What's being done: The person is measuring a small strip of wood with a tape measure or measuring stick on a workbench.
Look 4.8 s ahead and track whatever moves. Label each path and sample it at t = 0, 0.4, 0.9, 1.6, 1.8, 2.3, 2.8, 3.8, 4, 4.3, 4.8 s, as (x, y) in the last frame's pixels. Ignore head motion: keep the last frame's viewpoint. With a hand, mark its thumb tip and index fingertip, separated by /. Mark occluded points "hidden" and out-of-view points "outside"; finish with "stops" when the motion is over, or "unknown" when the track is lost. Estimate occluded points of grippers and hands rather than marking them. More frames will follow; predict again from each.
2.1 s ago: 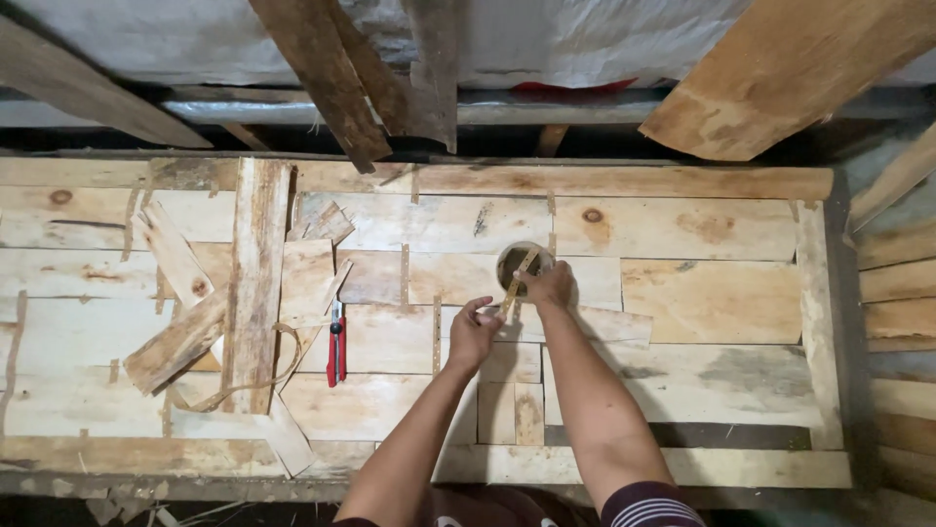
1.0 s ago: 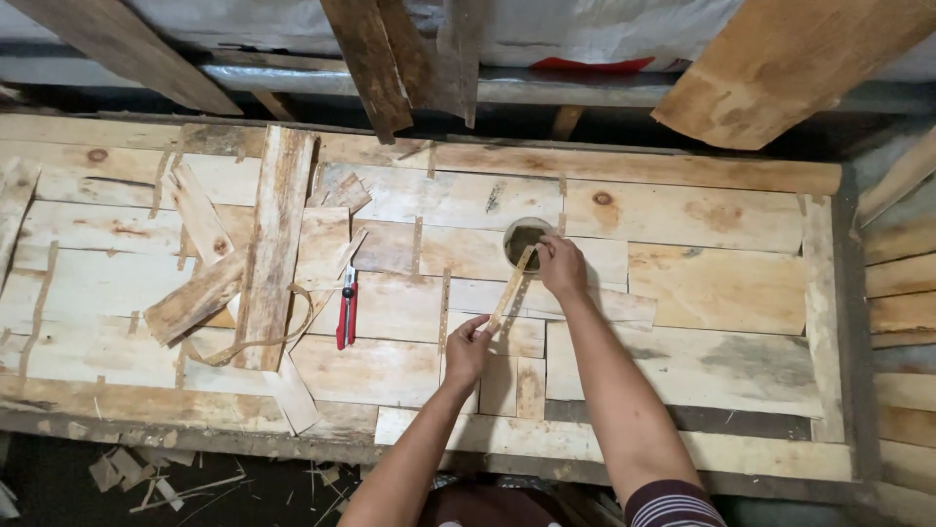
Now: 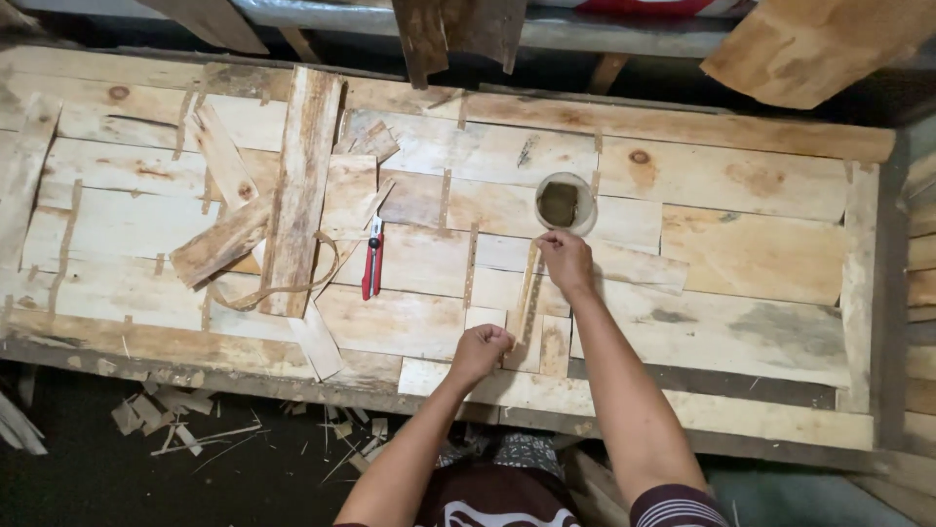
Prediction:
long brown paper tape strip: (525, 290) (486, 346) (467, 359) (464, 357) (465, 357) (464, 356) stops
left hand: (509, 338)/(510, 344) (474, 391)/(471, 398) (457, 405)/(453, 411) (455, 400)/(448, 408) (455, 401)/(446, 408) (455, 400)/(449, 406) (456, 401)/(448, 406) (454, 412)/(444, 409) (440, 365)/(440, 356) (443, 356)/(452, 323) (443, 351)/(462, 317)
right hand: (539, 241)/(541, 240) (492, 297)/(496, 298) (473, 312)/(479, 313) (472, 308)/(478, 311) (472, 308)/(478, 311) (471, 307)/(477, 309) (469, 308)/(476, 309) (468, 307)/(487, 306) stops

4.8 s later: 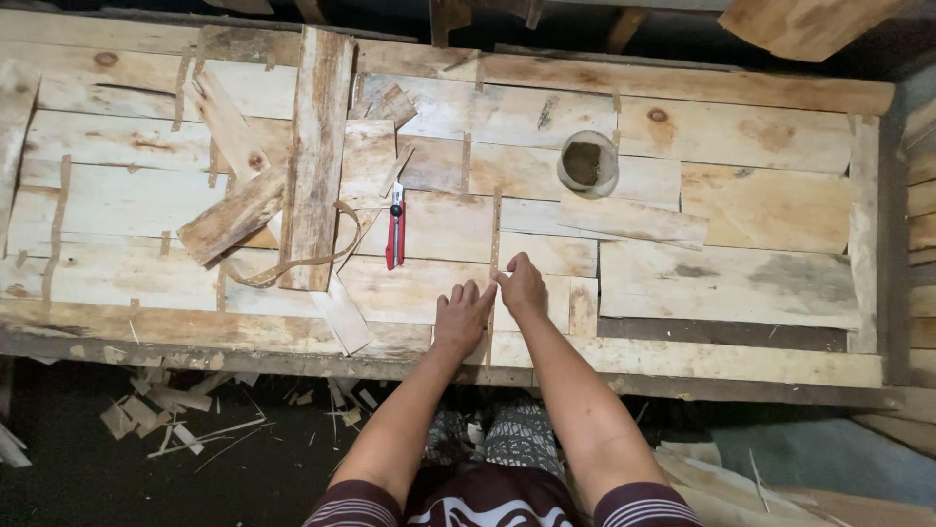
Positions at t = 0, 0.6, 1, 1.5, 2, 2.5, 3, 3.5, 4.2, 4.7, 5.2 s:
left hand: (476, 317)/(494, 282) (473, 319)/(491, 288) (478, 320)/(492, 290) (471, 317)/(491, 293) (472, 312)/(493, 290) (472, 314)/(487, 287) (474, 309)/(488, 285) (477, 319)/(487, 283) (469, 357)/(486, 289) (470, 345)/(486, 290) (468, 347)/(484, 289)
right hand: (494, 273)/(514, 270) (497, 273)/(512, 271) (500, 275)/(511, 273) (496, 272)/(511, 280) (500, 295)/(511, 294) (489, 293)/(511, 300) (487, 308)/(511, 297) (486, 317)/(507, 297) (488, 315)/(509, 295) (488, 316)/(509, 299) (487, 324)/(504, 302)

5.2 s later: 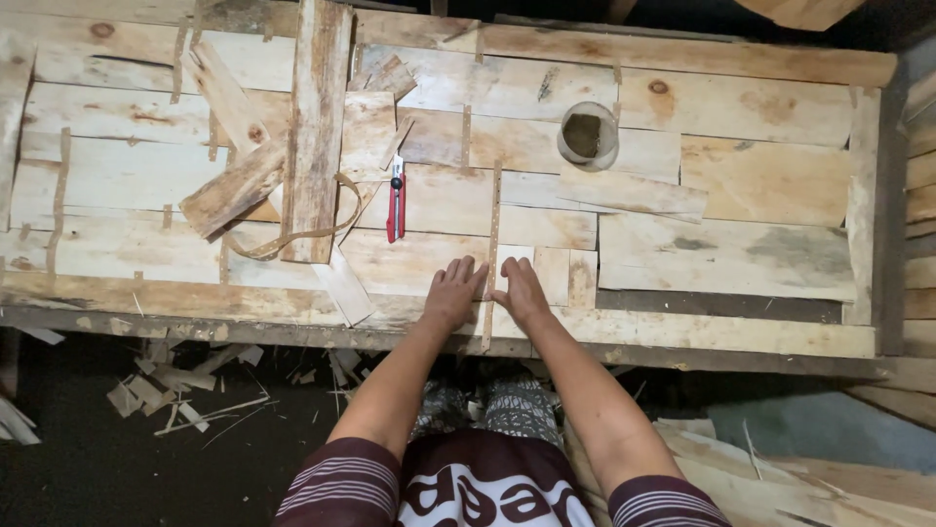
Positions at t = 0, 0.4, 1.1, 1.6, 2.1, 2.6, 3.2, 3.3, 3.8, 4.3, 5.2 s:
left hand: (469, 321)/(485, 263) (469, 323)/(484, 263) (472, 319)/(489, 267) (467, 322)/(488, 265) (466, 322)/(479, 266) (467, 322)/(478, 266) (466, 320)/(477, 266) (466, 317)/(476, 264) (464, 302)/(473, 273) (499, 348)/(478, 364) (512, 348)/(507, 348)
right hand: (488, 297)/(505, 275) (485, 316)/(501, 282) (487, 313)/(504, 285) (487, 305)/(503, 285) (487, 262)/(510, 269) (483, 250)/(510, 278) (485, 244)/(512, 268) (483, 254)/(508, 272) (486, 312)/(501, 274) stops

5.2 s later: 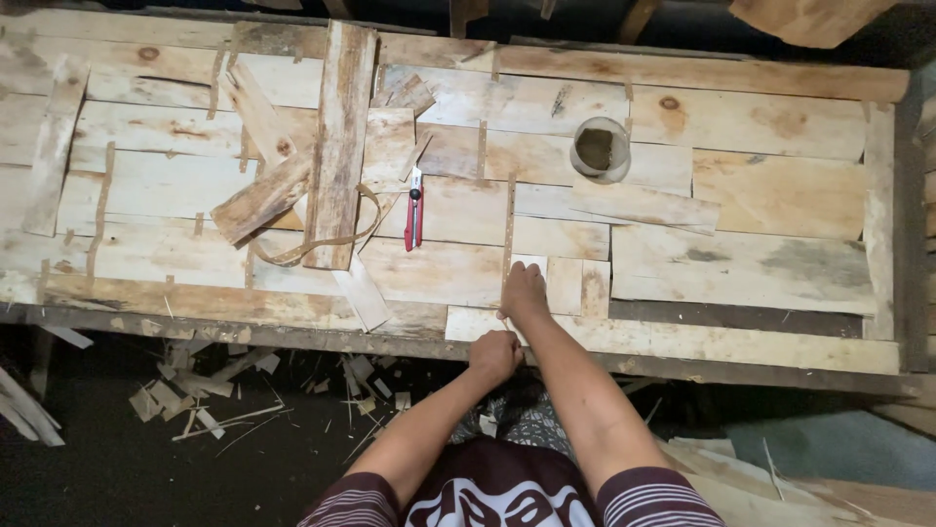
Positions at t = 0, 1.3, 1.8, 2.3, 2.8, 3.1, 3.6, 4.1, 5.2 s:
long brown paper tape strip: (506, 291) (501, 260) stops
short brown paper tape piece: (516, 335) (462, 279) (517, 277) (568, 244) (585, 200) (593, 172) (594, 161) (601, 163) (599, 155)
left hand: (519, 351)/(514, 352) (464, 293)/(471, 301) (510, 289)/(506, 294) (553, 255)/(552, 260) (571, 212)/(566, 216) (570, 180)/(566, 176) (578, 160)/(571, 162) (573, 167)/(563, 161) (579, 174)/(569, 173)
right hand: (498, 315)/(519, 275) (494, 312)/(505, 284) (528, 272)/(528, 271) (579, 239)/(578, 243) (600, 200)/(600, 205) (613, 168)/(615, 171) (613, 158)/(617, 158) (608, 161)/(614, 161) (593, 169)/(612, 146)

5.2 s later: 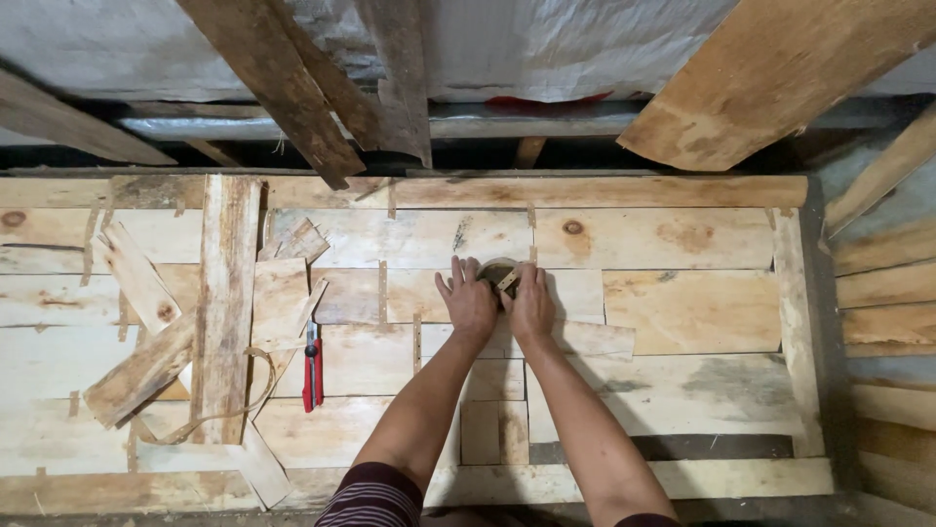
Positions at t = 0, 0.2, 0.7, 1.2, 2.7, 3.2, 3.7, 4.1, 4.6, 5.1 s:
short brown paper tape piece: (507, 281) (506, 282) (514, 278) (502, 278) (493, 301) (485, 352) (482, 376) (450, 405) (401, 438) (390, 448)
left hand: (492, 294)/(484, 291) (490, 293)/(483, 289) (493, 292)/(482, 289) (494, 298)/(484, 291) (484, 325)/(477, 317) (480, 364)/(479, 348) (430, 373)/(429, 354) (358, 433)/(360, 426) (353, 460)/(351, 448) (352, 469)/(347, 456)
right hand: (503, 294)/(519, 272) (502, 292)/(527, 269) (498, 289)/(530, 272) (495, 287)/(531, 274) (524, 269)/(540, 262) (496, 356)/(492, 352) (487, 377)/(486, 375) (452, 402)/(453, 401) (402, 434)/(405, 435) (391, 446)/(395, 447)

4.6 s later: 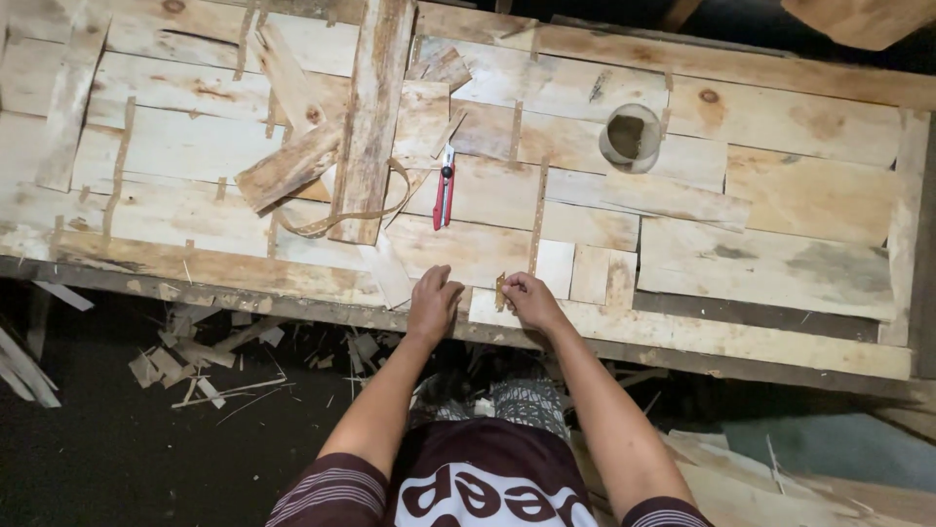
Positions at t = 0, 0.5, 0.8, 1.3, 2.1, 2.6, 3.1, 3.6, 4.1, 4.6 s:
short brown paper tape piece: (500, 291) (488, 299) (474, 301) stops
left hand: (459, 299)/(459, 288) (460, 304)/(457, 291) (460, 305)/(459, 291) (459, 308)/(460, 291) (469, 314)/(458, 303) stops
right hand: (503, 287)/(503, 290) (491, 296)/(493, 300) (482, 297)/(483, 299) (478, 295)/(480, 299) (478, 302)/(484, 302) (476, 303)/(481, 302) (481, 299)/(489, 294) (475, 287)/(480, 287) stops

